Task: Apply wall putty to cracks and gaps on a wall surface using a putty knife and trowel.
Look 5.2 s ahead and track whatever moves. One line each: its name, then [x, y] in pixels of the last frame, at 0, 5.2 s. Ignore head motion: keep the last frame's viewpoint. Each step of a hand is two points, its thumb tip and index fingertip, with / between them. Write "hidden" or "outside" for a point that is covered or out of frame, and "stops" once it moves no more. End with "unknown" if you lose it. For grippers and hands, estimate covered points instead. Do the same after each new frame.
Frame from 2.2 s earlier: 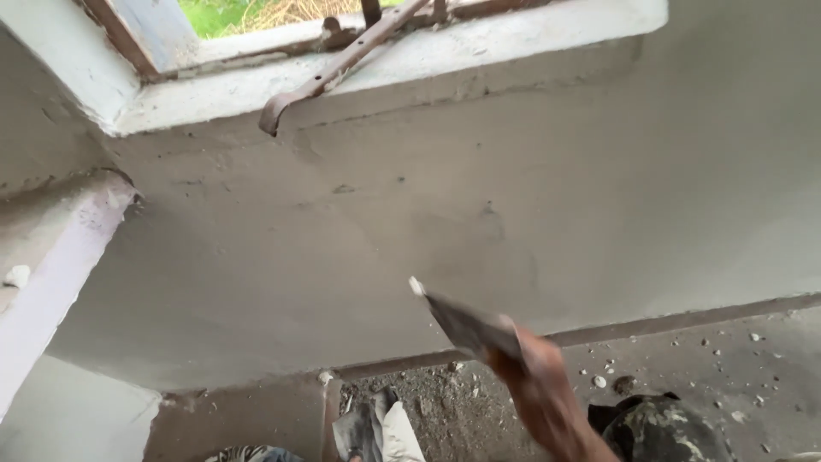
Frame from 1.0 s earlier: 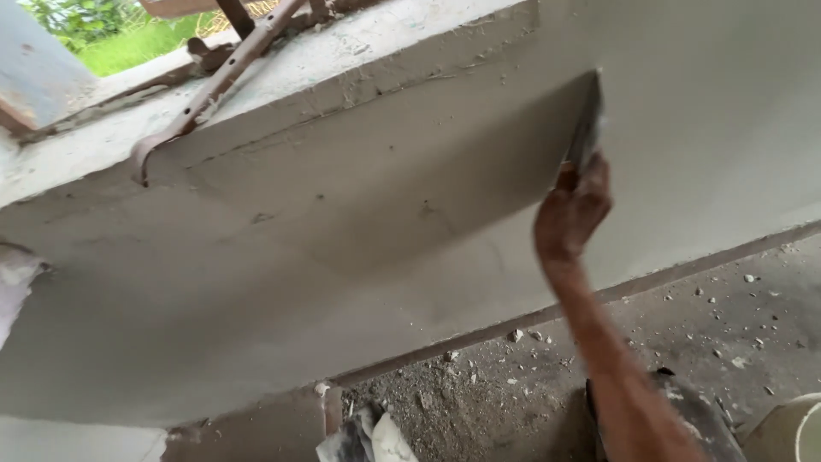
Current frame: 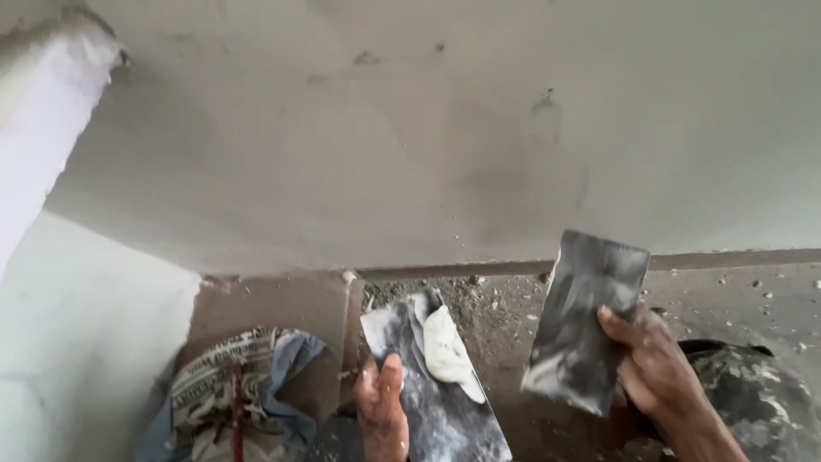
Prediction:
rectangular steel putty blade: [586, 321] [448, 88]
right hand: [602, 304]/[589, 299] [470, 129]/[472, 134]

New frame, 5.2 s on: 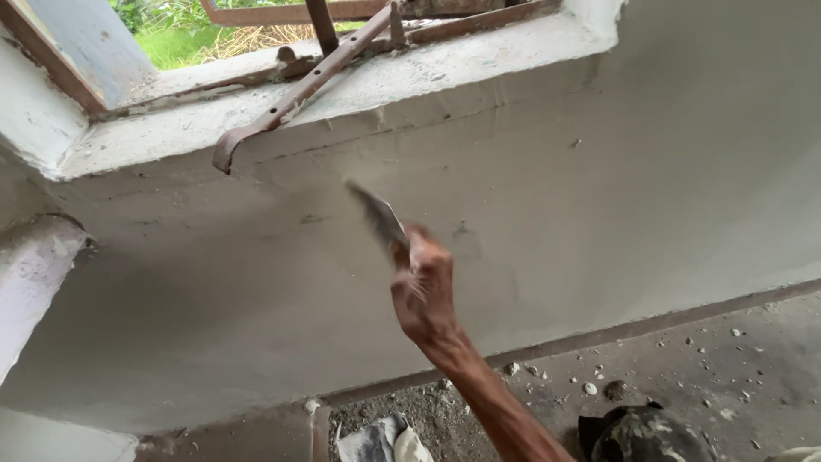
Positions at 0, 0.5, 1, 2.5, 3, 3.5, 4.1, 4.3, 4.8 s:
rectangular steel putty blade: [382, 221] [556, 433] outside [475, 262] [389, 211] [397, 188] [428, 294] [405, 263] [392, 254]
steel blade with lump of white putty: hidden hidden outside outside [403, 456] [417, 451] [408, 454] stops
right hand: [407, 255]/[410, 257] [568, 447]/[568, 428] outside [501, 306]/[491, 299] [365, 224]/[339, 209] [380, 199]/[348, 178] [408, 307]/[387, 291] [360, 289]/[354, 257] [355, 269]/[347, 247]

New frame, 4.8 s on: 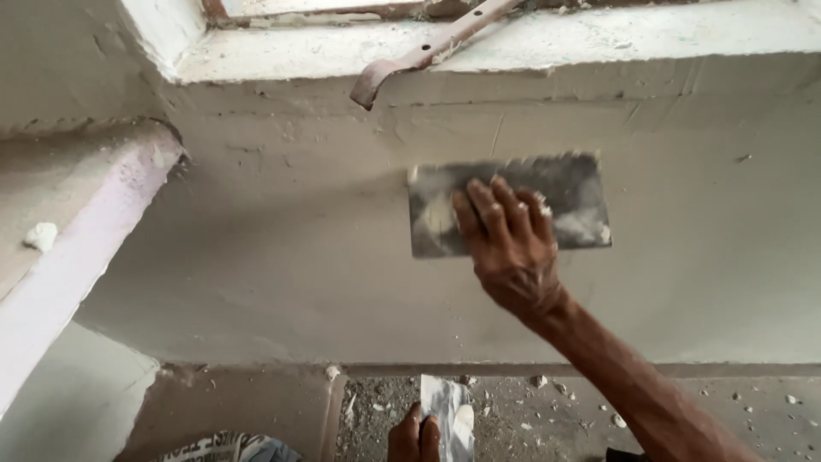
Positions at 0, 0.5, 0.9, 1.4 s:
rectangular steel putty blade: [509, 205] [599, 134] [553, 242] [580, 152]
left hand: [426, 417]/[432, 411] [422, 422]/[424, 407] [416, 411]/[411, 397] [416, 415]/[415, 403]
right hand: [463, 215]/[463, 189] [570, 145]/[555, 116] [527, 259]/[508, 237] [559, 166]/[542, 130]

